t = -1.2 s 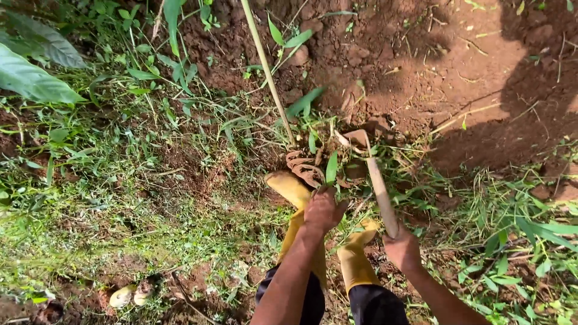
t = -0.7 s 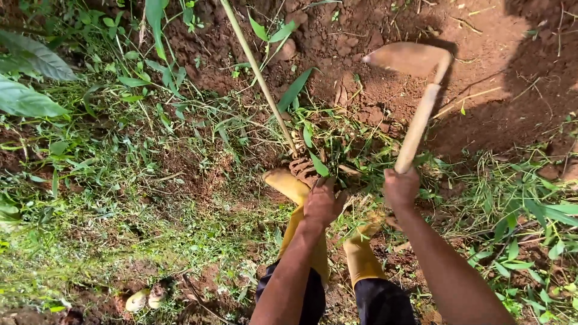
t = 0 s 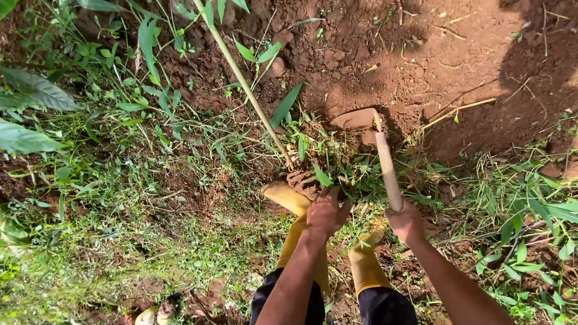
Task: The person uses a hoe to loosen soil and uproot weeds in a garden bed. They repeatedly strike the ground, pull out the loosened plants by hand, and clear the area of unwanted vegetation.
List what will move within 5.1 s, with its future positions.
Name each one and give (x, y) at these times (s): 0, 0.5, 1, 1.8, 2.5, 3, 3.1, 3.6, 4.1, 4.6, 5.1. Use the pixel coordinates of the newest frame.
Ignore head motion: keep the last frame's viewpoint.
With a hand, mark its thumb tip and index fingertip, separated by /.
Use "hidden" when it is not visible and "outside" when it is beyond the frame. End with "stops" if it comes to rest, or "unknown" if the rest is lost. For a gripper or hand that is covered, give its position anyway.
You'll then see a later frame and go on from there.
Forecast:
wooden-handled hand hoe: (384, 153) (371, 181) (447, 135) (400, 179) (343, 230) (372, 158) (353, 174) (332, 166) (330, 164) (327, 165) (342, 156)
long pale green plant stalk: (246, 88) (244, 84) (236, 65) (230, 58) (238, 69) (249, 79) (249, 76) (244, 72) (247, 74) (247, 79) (259, 85)
left hand: (345, 211)/(332, 201) (353, 203)/(341, 197) (367, 200)/(355, 190) (365, 166)/(355, 156) (334, 226)/(328, 204) (301, 210)/(291, 209) (288, 213)/(279, 203) (290, 197)/(277, 199) (282, 201)/(270, 201) (280, 206)/(273, 202) (292, 205)/(283, 207)
right hand: (386, 213)/(389, 210) (378, 237)/(385, 227) (393, 178)/(400, 177) (352, 222)/(349, 224) (319, 274)/(324, 272) (333, 203)/(337, 205) (330, 223)/(334, 222) (315, 221)/(320, 218) (322, 222)/(324, 220) (324, 221)/(325, 222) (325, 212)/(330, 212)

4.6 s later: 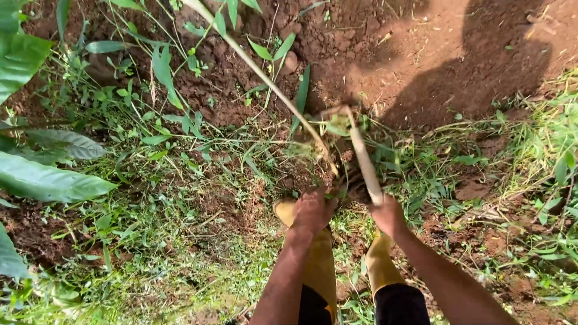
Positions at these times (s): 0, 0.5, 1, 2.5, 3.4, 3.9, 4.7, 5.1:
wooden-handled hand hoe: (359, 149) (371, 137) (432, 138) (364, 200) (397, 123) (382, 120) (343, 169) (346, 153)
long pale green plant stalk: (266, 79) (274, 86) (280, 127) (267, 138) (267, 136) (265, 133) (263, 137) (267, 139)
left hand: (330, 197)/(320, 196) (335, 197)/(326, 202) (343, 205)/(336, 205) (359, 211)/(347, 203) (343, 202)/(329, 204) (332, 202)/(324, 209) (329, 218)/(324, 216) (338, 215)/(328, 217)
right hand: (371, 206)/(372, 206) (368, 197)/(373, 197) (379, 183)/(386, 184) (367, 256)/(370, 249) (364, 184)/(368, 181) (355, 184)/(364, 178) (365, 221)/(369, 213) (359, 210)/(363, 202)

